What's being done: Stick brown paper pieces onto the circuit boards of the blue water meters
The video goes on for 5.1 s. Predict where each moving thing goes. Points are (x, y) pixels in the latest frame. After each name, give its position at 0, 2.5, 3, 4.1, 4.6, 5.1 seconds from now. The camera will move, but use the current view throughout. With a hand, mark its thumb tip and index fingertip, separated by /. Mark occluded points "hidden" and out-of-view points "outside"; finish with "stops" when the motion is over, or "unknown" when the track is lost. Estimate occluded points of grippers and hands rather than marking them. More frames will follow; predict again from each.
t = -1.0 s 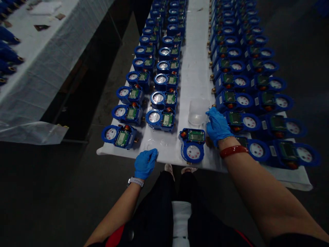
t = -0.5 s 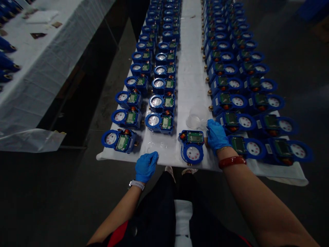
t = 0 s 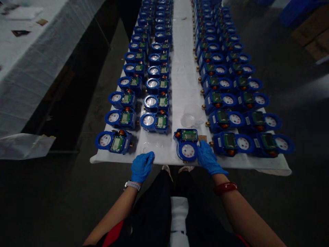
brown paper piece: (203, 139) (195, 171) hidden (192, 177) (171, 149) (187, 151)
torn brown paper scrap: hidden hidden hidden hidden (208, 148) (200, 138)
left hand: (152, 156)/(152, 153) (192, 162)/(193, 167) (195, 175)/(193, 174) unknown
right hand: (199, 149)/(199, 143) (200, 170)/(191, 164) (196, 175)/(189, 169) (193, 185)/(192, 181) (208, 149)/(206, 145) (188, 150)/(190, 149)

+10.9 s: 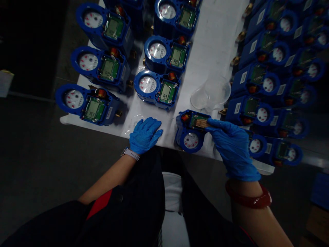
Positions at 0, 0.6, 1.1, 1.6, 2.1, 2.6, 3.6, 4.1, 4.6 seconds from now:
brown paper piece: (202, 123) (202, 125) (200, 124) (199, 124) (199, 124) (208, 124) (216, 130) (210, 128) (206, 127)
right hand: (206, 126)/(207, 121) (207, 127)/(208, 122) (205, 126)/(206, 121) (203, 127)/(205, 121) (203, 127)/(204, 121) (214, 131)/(212, 128) (221, 132)/(224, 134) (218, 126)/(221, 126) unknown

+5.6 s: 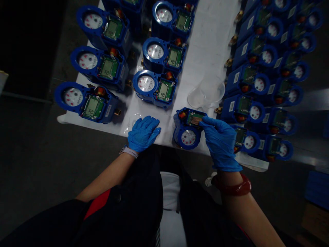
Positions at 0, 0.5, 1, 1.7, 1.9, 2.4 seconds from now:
brown paper piece: (196, 121) (196, 120) (195, 121) (202, 120) (206, 119) (199, 123)
right hand: (201, 121)/(203, 119) (200, 121)/(201, 119) (200, 122)/(201, 118) (208, 121)/(207, 118) (211, 122)/(207, 120) (204, 122)/(206, 119)

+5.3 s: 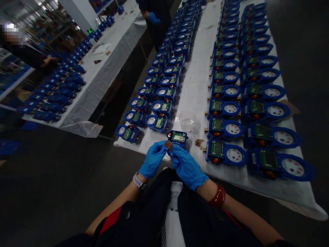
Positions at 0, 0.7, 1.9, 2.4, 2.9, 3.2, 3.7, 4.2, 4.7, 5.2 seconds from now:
brown paper piece: (169, 145) (134, 142) (145, 135) (140, 140) (139, 142) (138, 144) (140, 143) (142, 145) (144, 147) (146, 150)
right hand: (173, 147)/(173, 148) (133, 145)/(139, 146) (145, 136)/(152, 137) (136, 143)/(142, 144) (137, 143)/(139, 144) (140, 145)/(140, 146) (139, 145)/(140, 147) (136, 143)/(147, 143) (136, 143)/(145, 142) (147, 151)/(148, 149)

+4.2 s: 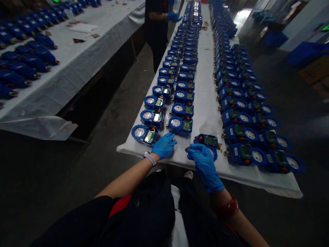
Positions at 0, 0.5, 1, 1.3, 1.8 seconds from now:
left hand: (176, 141)/(176, 136) (184, 145)/(186, 146) (191, 144)/(193, 147) (197, 146)/(193, 152) (168, 151)/(168, 144)
right hand: (188, 147)/(188, 147) (184, 147)/(184, 146) (193, 156)/(191, 154) (197, 154)/(194, 153) unknown

